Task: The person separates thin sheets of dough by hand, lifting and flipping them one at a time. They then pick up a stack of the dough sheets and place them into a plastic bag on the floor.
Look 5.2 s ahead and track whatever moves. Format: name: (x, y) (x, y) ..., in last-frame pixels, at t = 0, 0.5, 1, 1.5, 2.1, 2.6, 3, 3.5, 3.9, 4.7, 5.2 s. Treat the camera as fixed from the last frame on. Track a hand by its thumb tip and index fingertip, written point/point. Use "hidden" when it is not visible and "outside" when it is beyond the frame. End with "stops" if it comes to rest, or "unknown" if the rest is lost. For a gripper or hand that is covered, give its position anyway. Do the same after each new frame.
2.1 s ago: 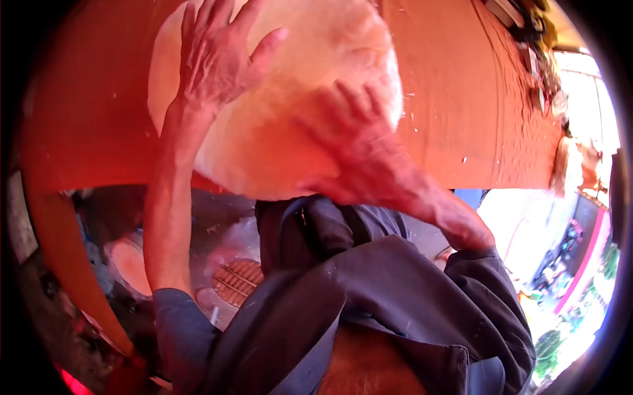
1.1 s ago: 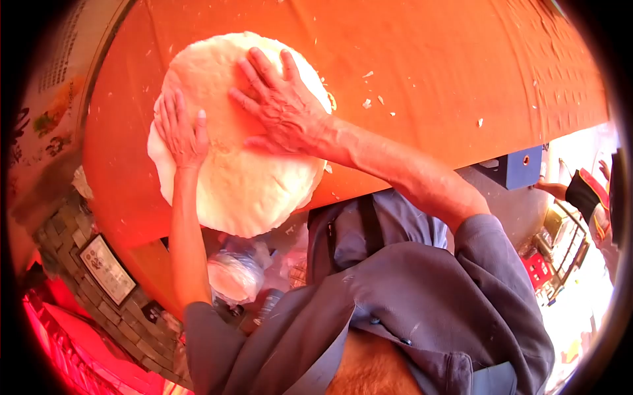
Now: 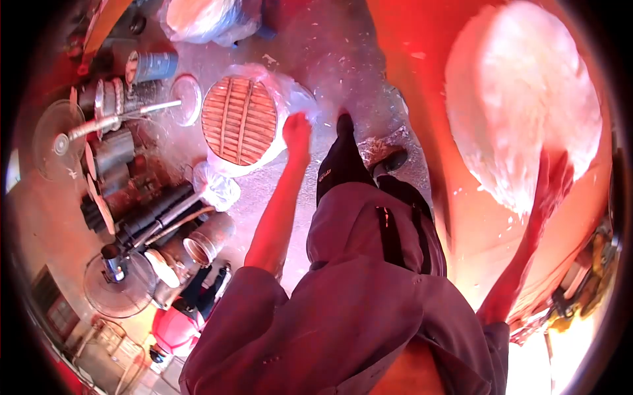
round slatted bamboo rack: (239, 120) (242, 120) (229, 121) (208, 116) outside outside stops
clear plastic bag: (265, 120) (265, 120) (265, 120) (265, 120) (265, 120) (265, 120) (265, 120) (236, 119) (240, 129) (252, 115) (252, 115)
left hand: (304, 115)/(305, 113) (259, 156)/(264, 155) (236, 160)/(240, 157) (212, 149)/(209, 150) (229, 23)/(226, 18) (310, 25)/(297, 18) (290, 145)/(276, 138) (301, 132)/(289, 122) (275, 160)/(269, 157) (274, 150)/(267, 145) (477, 68)/(452, 44)
right hand: (545, 155)/(565, 153) (559, 173)/(576, 165) (546, 171)/(566, 165) (546, 170)/(564, 164) (545, 166)/(564, 160) (548, 171)/(564, 160) (559, 185)/(565, 168) (346, 63)/(356, 39) (281, 106)/(277, 100) (281, 132)/(272, 113) (594, 159)/(583, 158)

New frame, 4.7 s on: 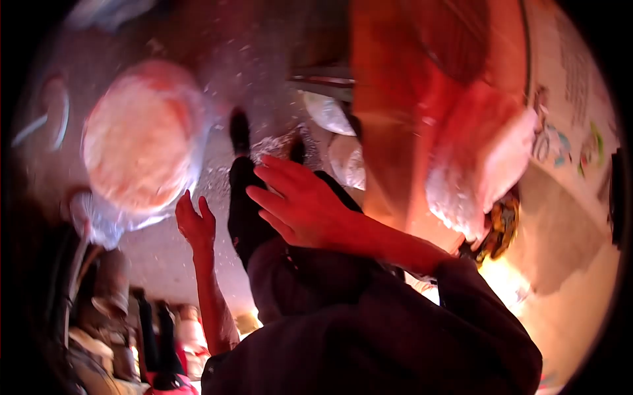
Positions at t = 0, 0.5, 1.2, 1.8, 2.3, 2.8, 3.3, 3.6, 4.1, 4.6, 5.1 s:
stack of round dough sheets: (480, 158) (474, 154) (470, 165) (480, 161) (474, 163) (470, 161) (481, 169) (478, 167) (437, 190) (443, 198) (437, 211)
left hand: (203, 197)/(189, 189) (483, 166)/(466, 130) (494, 155)/(477, 138) (493, 151)/(476, 134) (497, 155)/(479, 134) (500, 156)/(487, 140) (509, 158)/(495, 141) (481, 149)/(468, 133) (409, 245)/(407, 218) (417, 191)/(426, 186) (401, 193)/(407, 190)
right hand: (272, 209)/(259, 186) (505, 178)/(494, 173) (504, 178)/(493, 167) (510, 182)/(498, 168) (506, 179)/(494, 166) (455, 225)/(435, 222) (465, 230)/(458, 202) (479, 232)/(471, 205) (462, 226)/(455, 214) (464, 229)/(453, 212) (471, 232)/(463, 218)

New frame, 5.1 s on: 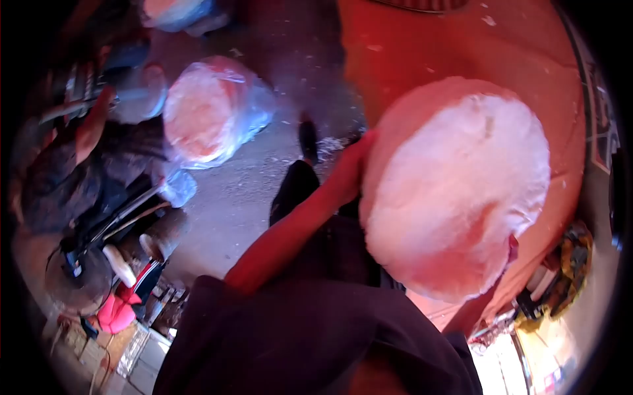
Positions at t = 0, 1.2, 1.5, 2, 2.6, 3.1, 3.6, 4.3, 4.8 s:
stack of round dough sheets: (455, 190) (433, 181) (343, 147) (203, 126) (195, 128) (194, 126) (198, 123) (231, 129) (231, 129)
clear plastic bag: (215, 112) (215, 112) (215, 112) (215, 112) (215, 112) (215, 112) (215, 112) (258, 130) (261, 133)
left hand: (371, 134)/(392, 139) (329, 141)/(342, 139) (209, 156)/(221, 150) (156, 162)/(162, 156) (158, 153)/(163, 149) (161, 152)/(167, 148) (162, 151)/(168, 147) (163, 153)/(169, 149) (158, 156)/(166, 148)
right hand: (517, 242)/(509, 223) (509, 230)/(501, 219) (440, 159)/(428, 153) (200, 87)/(200, 91) (195, 86)/(195, 86) (195, 77)/(196, 75) (243, 88)/(251, 87) (232, 87)/(231, 91) (239, 116)/(244, 120)

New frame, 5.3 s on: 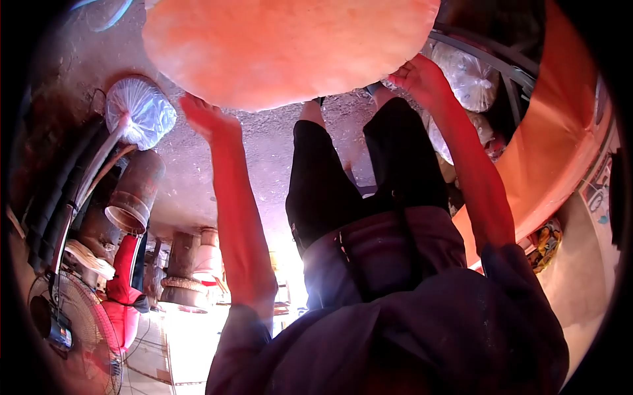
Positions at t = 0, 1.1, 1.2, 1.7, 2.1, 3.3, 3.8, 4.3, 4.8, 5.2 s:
clear plastic bag: (381, 84) (365, 91) (368, 90) (360, 99) hidden hidden outside outside outside outside
left hand: (191, 94)/(202, 76) (339, 90)/(342, 89) (342, 87)/(346, 89) (336, 88)/(336, 97) (251, 105)/(239, 110) (177, 87)/(171, 83) (159, 48)/(166, 41) (155, 21)/(157, 19) (123, 35)/(121, 44) (216, 101)/(213, 94)
right hand: (406, 51)/(395, 54) (377, 69)/(376, 66) (372, 65)/(371, 66) (366, 80)/(368, 75) (406, 5)/outside outside outside unknown

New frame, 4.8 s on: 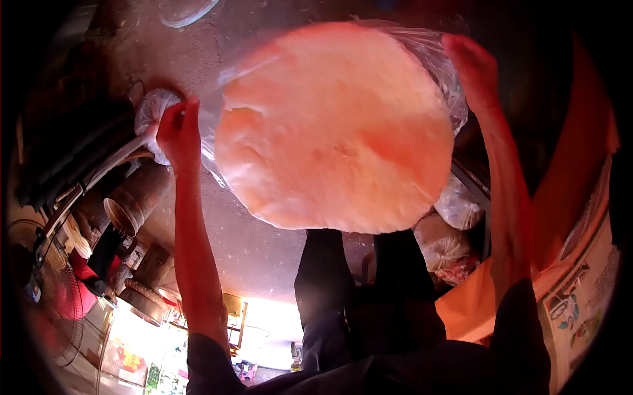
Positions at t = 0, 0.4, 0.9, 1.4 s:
clear plastic bag: (334, 118) (343, 132) (356, 147) (365, 139)
left hand: (195, 102)/(189, 105) (251, 193)/(249, 184) (248, 223)/(247, 222) (245, 265)/(246, 262)
right hand: (444, 45)/(441, 40) (464, 126)/(456, 124) (485, 187)/(478, 182) (575, 222)/(574, 206)

